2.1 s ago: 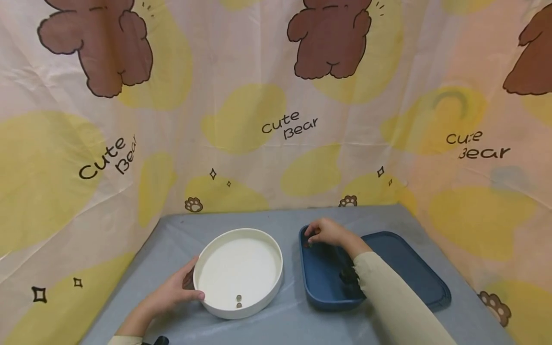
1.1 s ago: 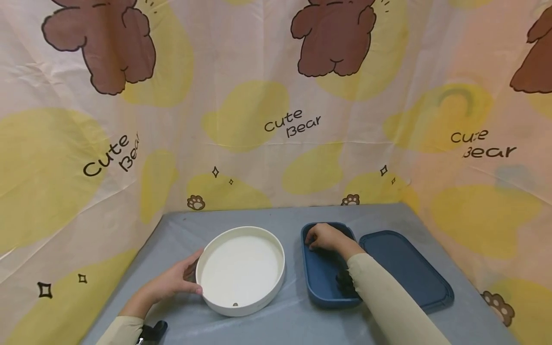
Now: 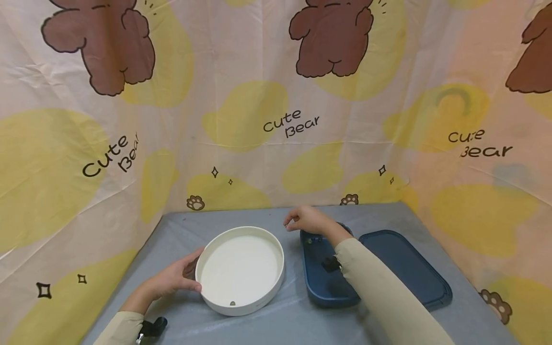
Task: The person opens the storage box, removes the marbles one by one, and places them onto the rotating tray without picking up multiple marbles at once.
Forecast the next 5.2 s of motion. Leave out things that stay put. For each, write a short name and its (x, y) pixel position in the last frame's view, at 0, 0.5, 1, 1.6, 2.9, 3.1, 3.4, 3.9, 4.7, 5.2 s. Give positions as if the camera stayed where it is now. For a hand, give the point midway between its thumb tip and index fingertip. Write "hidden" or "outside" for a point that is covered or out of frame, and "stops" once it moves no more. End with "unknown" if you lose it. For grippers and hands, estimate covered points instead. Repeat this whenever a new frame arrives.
reddish-brown glass marble: (286, 228) (262, 231) (249, 239) (255, 295) stops
yellow glass marble: hidden hidden hidden hidden hidden hidden (310, 242) (309, 242) (310, 240) (304, 231)
right hand: (282, 228) (256, 235) (244, 243) (242, 245) (303, 235) (304, 238) (306, 241) (306, 244) (305, 240) (300, 231)

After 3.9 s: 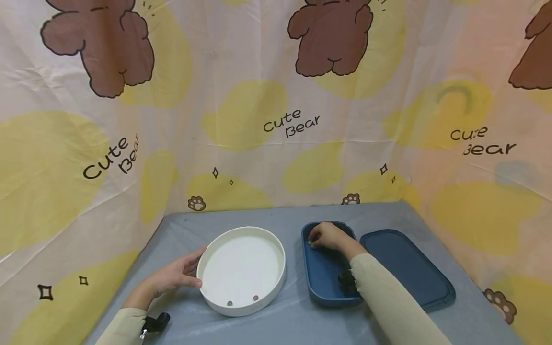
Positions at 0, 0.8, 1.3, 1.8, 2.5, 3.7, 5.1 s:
yellow glass marble: (310, 242) (311, 240) (305, 231) (288, 228) (266, 232) (253, 240) (235, 304)
right hand: (307, 244) (306, 240) (300, 231) (284, 229) (262, 233) (249, 242) (305, 234)

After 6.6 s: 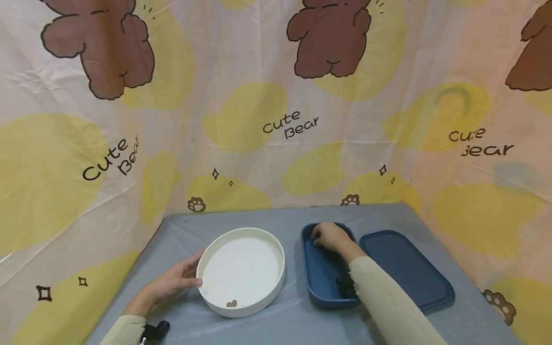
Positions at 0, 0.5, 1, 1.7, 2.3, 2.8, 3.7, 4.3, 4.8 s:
blue glass marble: hidden (312, 242) (311, 237) (296, 232) (274, 234) (259, 238) (237, 304) stops
right hand: (309, 242) (307, 240) (306, 236) (291, 233) (270, 235) (255, 240) (262, 235) (296, 231) (313, 237)

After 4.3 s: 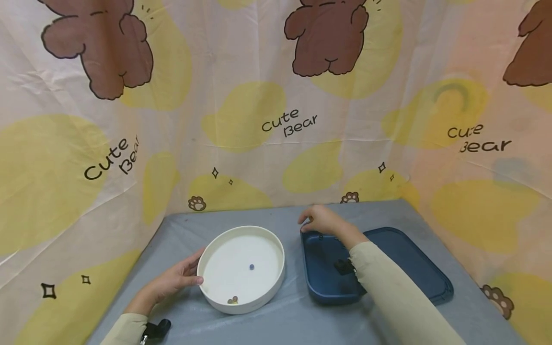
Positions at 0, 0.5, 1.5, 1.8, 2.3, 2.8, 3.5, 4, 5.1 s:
amber glass marble: hidden hidden hidden hidden (316, 233) (304, 229) (286, 230) (267, 233) (238, 268)
right hand: (296, 229) (312, 234) (316, 239) (317, 239) (312, 235) (302, 231) (280, 230) (262, 236) (282, 224)

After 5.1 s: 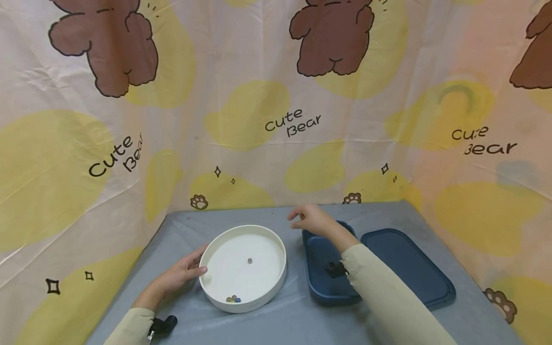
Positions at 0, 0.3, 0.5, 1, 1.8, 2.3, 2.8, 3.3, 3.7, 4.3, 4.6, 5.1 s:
grey glass marble: hidden hidden hidden hidden hidden hidden hidden (343, 239) (343, 234) (330, 224) (319, 222) (297, 220)
right hand: (285, 224) (301, 221) (311, 222) (326, 225) (339, 243) (342, 248) (342, 250) (341, 243) (342, 236) (329, 225) (318, 222) (297, 221)

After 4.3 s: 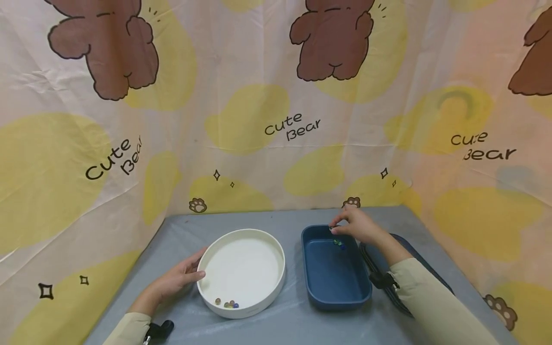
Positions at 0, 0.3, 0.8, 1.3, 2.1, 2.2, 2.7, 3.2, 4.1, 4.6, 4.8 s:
grey glass marble: (331, 229) (320, 228) (299, 225) (273, 229) (251, 250) (214, 304) stops
right hand: (329, 230) (318, 227) (297, 225) (275, 230) (253, 239) (255, 238) (285, 228) (315, 229) (338, 249) (340, 253) (340, 254)

